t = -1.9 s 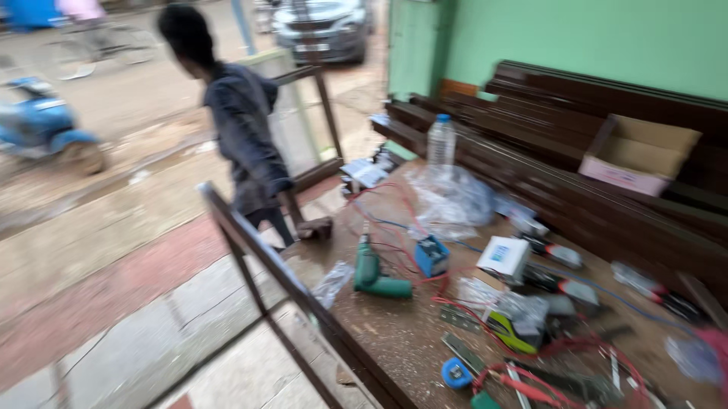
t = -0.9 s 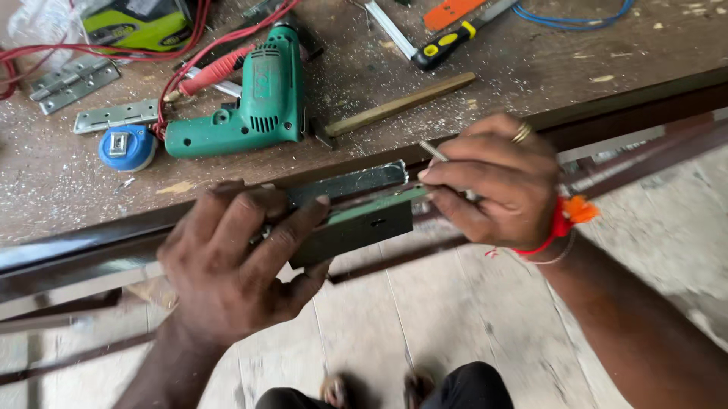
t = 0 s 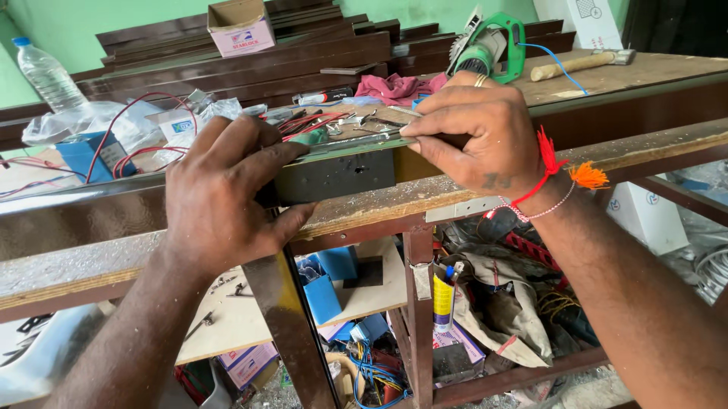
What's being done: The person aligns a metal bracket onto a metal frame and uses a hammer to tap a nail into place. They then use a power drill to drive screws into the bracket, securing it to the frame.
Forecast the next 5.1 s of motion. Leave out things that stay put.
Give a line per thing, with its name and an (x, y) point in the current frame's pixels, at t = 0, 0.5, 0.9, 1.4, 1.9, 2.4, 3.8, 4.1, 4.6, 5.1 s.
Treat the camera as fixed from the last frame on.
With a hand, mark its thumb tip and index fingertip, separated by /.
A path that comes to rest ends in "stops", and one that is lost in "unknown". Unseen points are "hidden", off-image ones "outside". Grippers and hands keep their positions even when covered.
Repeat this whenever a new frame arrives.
black metal lock bracket: (336, 173) (341, 170) (346, 167) (345, 166) (343, 164) (356, 161) (361, 159) (365, 158) (367, 158) (371, 157)
long steel nail: (405, 111) (410, 107) (425, 93) (422, 99) (421, 95) (433, 95) (522, 46) (511, 126) (412, 162) (396, 165)
left hand: (303, 211)/(296, 147) (307, 207)/(299, 147) (310, 205)/(306, 142) (309, 199)/(305, 141) (308, 195)/(305, 140) (317, 196)/(311, 138) (323, 196)/(319, 137) (328, 194)/(322, 135) (336, 193)/(327, 131) (338, 193)/(329, 130)
right hand: (416, 143)/(411, 130) (417, 140)/(415, 125) (432, 138)/(427, 116) (435, 136)/(433, 121) (432, 131)/(434, 119) (440, 131)/(438, 115) (507, 88)/(503, 32) (493, 133)/(490, 118) (427, 154)/(450, 157) (411, 166)/(432, 182)

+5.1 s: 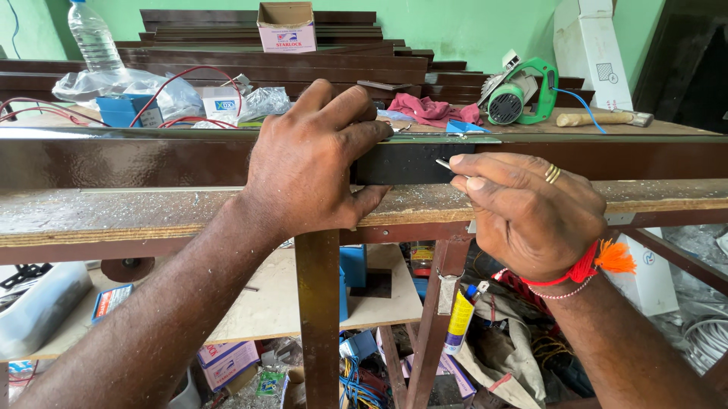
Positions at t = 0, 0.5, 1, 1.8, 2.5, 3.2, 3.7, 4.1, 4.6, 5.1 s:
black metal lock bracket: (412, 161) (412, 160) (411, 160) (411, 160) (411, 160) (407, 161) (441, 194) (441, 193) (443, 186) (444, 184)
left hand: (372, 191)/(377, 128) (373, 190)/(378, 129) (375, 190)/(381, 127) (376, 190)/(382, 127) (375, 188)/(381, 127) (406, 186)/(414, 108) (437, 163)/(447, 133) (435, 168)/(435, 155) (425, 171)/(431, 159) (430, 174)/(435, 159)
right hand: (460, 171)/(484, 186) (454, 171)/(472, 188) (461, 169)/(470, 185) (456, 170)/(476, 185) (459, 167)/(476, 185) (454, 165)/(473, 182) (449, 161)/(470, 178) (447, 167)/(468, 183) (520, 205)/(533, 200) (450, 188)/(462, 188)

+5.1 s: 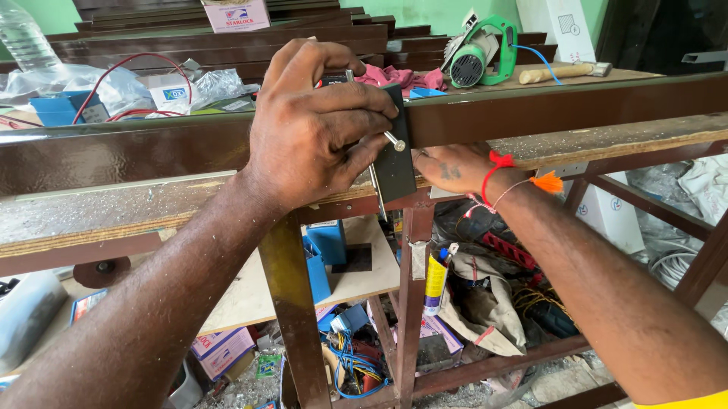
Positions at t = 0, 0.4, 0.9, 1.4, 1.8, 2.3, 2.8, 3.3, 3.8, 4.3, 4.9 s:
black metal lock bracket: (392, 153) (393, 150) (393, 147) (392, 145) (394, 146) (393, 146) (392, 145) (388, 129) (517, 186) (465, 243) outside
long steel nail: (392, 140) (398, 140) (407, 140) (406, 136) (407, 138) (407, 138) (399, 136) (349, 98) (357, 39) (354, 79) (350, 153)
small wooden-handled hammer: hidden hidden (548, 209) (512, 222) (497, 217) (579, 243) (462, 117) (454, 117) (679, 218) (618, 280) (475, 165)
left hand: (378, 144)/(380, 129) (378, 143)/(383, 126) (384, 144)/(387, 125) (385, 140)/(388, 122) (385, 143)/(389, 125) (384, 143)/(390, 124) (378, 139)/(382, 124) (363, 101)/(364, 85) (344, 58)/(338, 57) (437, 213)/(396, 166) outside/(297, 406)
right hand: (413, 156)/(426, 155) (448, 179)/(443, 157) (582, 236)/(589, 225) (543, 241)/(555, 212) (533, 239)/(548, 206) (526, 225)/(534, 201) (460, 185)/(460, 175) (402, 164)/(413, 166) (531, 223)/(532, 219) (479, 287)/(479, 272) (515, 189)/(507, 168)

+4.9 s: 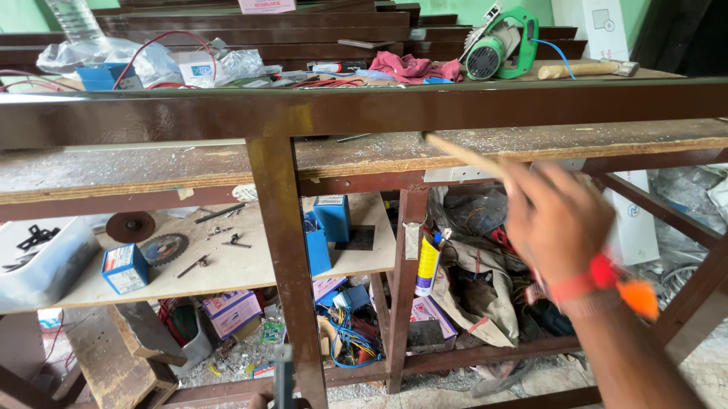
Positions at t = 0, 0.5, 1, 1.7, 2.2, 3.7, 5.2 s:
black metal lock bracket: (283, 373) (345, 328) (348, 120) (341, 117) (333, 125) (353, 122) (356, 126)
small wooden-handled hammer: (469, 157) (475, 141) hidden hidden hidden hidden hidden
left hand: (303, 391)/(295, 371) (315, 356)/(311, 313) (335, 152)/(320, 86) (316, 146)/(307, 85) (306, 150)/(300, 93) (324, 149)/(320, 91) (327, 155)/(325, 92)
right hand: (507, 183)/(502, 162) (381, 298)/(367, 263) (408, 111)/(408, 94) (477, 83)/(465, 59) (454, 98)/(444, 86) (431, 102)/(433, 93) (430, 108)/(435, 99)

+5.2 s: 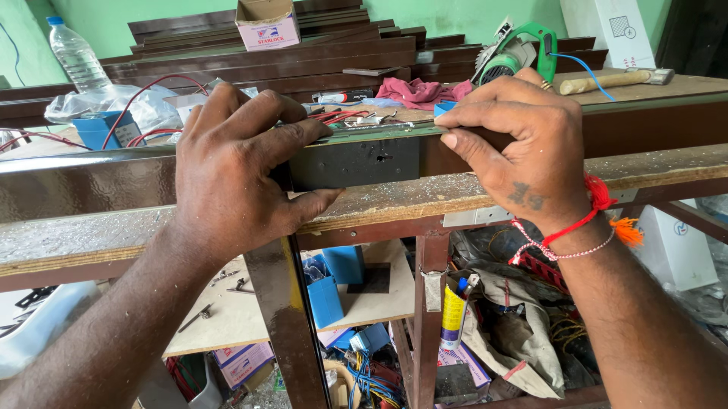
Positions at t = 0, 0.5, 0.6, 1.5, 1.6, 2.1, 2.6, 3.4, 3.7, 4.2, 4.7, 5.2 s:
black metal lock bracket: (356, 159) (357, 160) (358, 160) (361, 161) (361, 160) (364, 161) (363, 160) (360, 162) (364, 161) (367, 161) (456, 66) (450, 123)
left hand: (325, 194)/(317, 123) (325, 194)/(320, 122) (326, 192)/(318, 121) (329, 194)/(323, 128) (329, 194)/(322, 128) (333, 191)/(325, 126) (334, 190)/(323, 125) (327, 196)/(321, 125) (332, 194)/(320, 126) (335, 192)/(329, 126) (350, 195)/(319, 101) (345, 217)/(331, 154)
right hand: (443, 133)/(448, 123) (443, 134)/(448, 123) (442, 133)/(448, 122) (445, 133)/(448, 122) (445, 133)/(448, 122) (449, 129)/(450, 117) (448, 133)/(451, 116) (449, 138)/(458, 125) (449, 137)/(460, 122) (439, 159)/(429, 110) (457, 103)/(476, 61) (465, 130)/(462, 109)

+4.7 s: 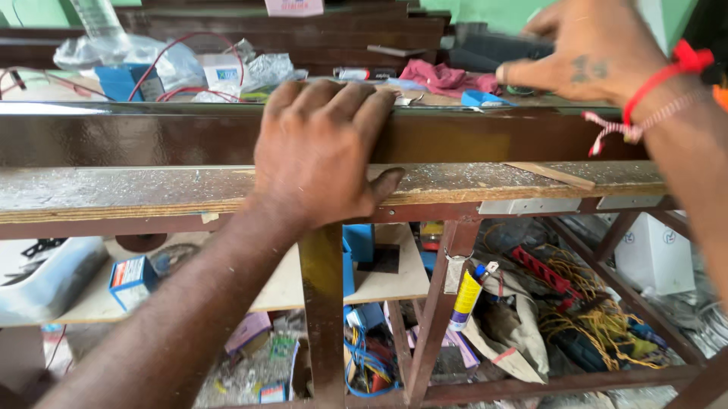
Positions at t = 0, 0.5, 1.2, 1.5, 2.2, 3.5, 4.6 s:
black metal lock bracket: (500, 55) (478, 112) hidden hidden hidden hidden hidden
dark green power drill: hidden (15, 126) (15, 126) (35, 187) outside outside outside
left hand: (394, 170)/(379, 73) (394, 190)/(382, 128) (157, 133)/(131, 123) (55, 153)/(57, 164) outside (382, 235)/(388, 196) (370, 234)/(382, 201)
right hand: (498, 92)/(520, 51) (493, 120)/(491, 98) (512, 339)/(518, 352) outside outside outside outside

